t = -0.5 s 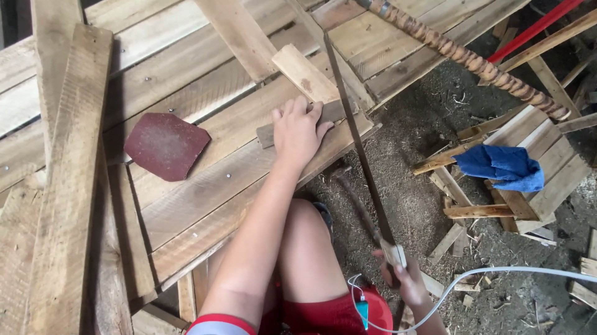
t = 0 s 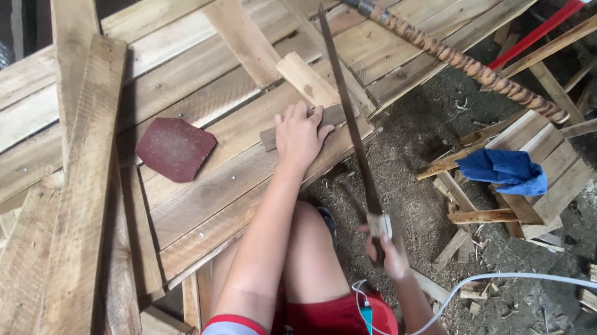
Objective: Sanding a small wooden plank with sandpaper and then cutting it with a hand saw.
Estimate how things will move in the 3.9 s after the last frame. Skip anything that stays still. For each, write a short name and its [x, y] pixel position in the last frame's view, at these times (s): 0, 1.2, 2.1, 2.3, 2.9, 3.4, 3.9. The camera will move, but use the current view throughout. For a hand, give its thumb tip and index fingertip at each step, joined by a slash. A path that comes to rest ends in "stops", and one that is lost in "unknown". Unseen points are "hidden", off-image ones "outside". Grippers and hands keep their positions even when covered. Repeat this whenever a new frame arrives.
hand saw with black and white handle: [357, 141] [362, 157] [344, 105] [350, 119] [354, 132] [366, 176] [356, 145]
right hand: [385, 232]/[360, 226] [399, 257]/[373, 254] [368, 176]/[352, 182] [375, 195]/[358, 200] [382, 211]/[365, 213] [398, 276]/[375, 264] [382, 238]/[365, 225]

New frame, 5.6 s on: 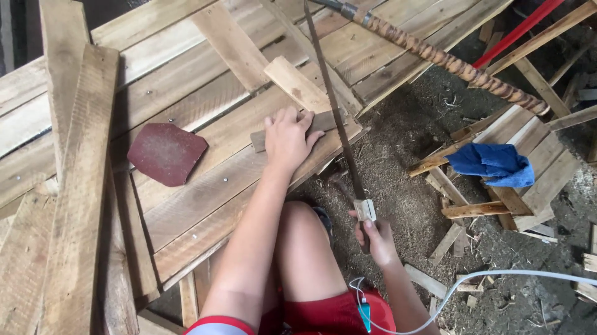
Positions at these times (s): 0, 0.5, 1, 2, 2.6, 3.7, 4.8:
hand saw with black and white handle: [341, 132] [355, 174] [341, 135] [354, 174] [353, 175] [398, 133] [373, 70]
small gray-brown wooden plank: [299, 128] [294, 123] [294, 120] [295, 123] [295, 124] [294, 124] [261, 76]
left hand: [318, 135]/[313, 114] [318, 126]/[306, 109] [319, 124]/[305, 108] [317, 126]/[306, 108] [318, 126]/[306, 109] [316, 131]/[308, 111] [285, 85]/[276, 68]
right hand: [367, 217]/[350, 218] [389, 276]/[371, 271] [373, 226]/[355, 218] [385, 270]/[364, 263] [382, 268]/[363, 256] [399, 224]/[375, 211] [375, 131]/[398, 128]

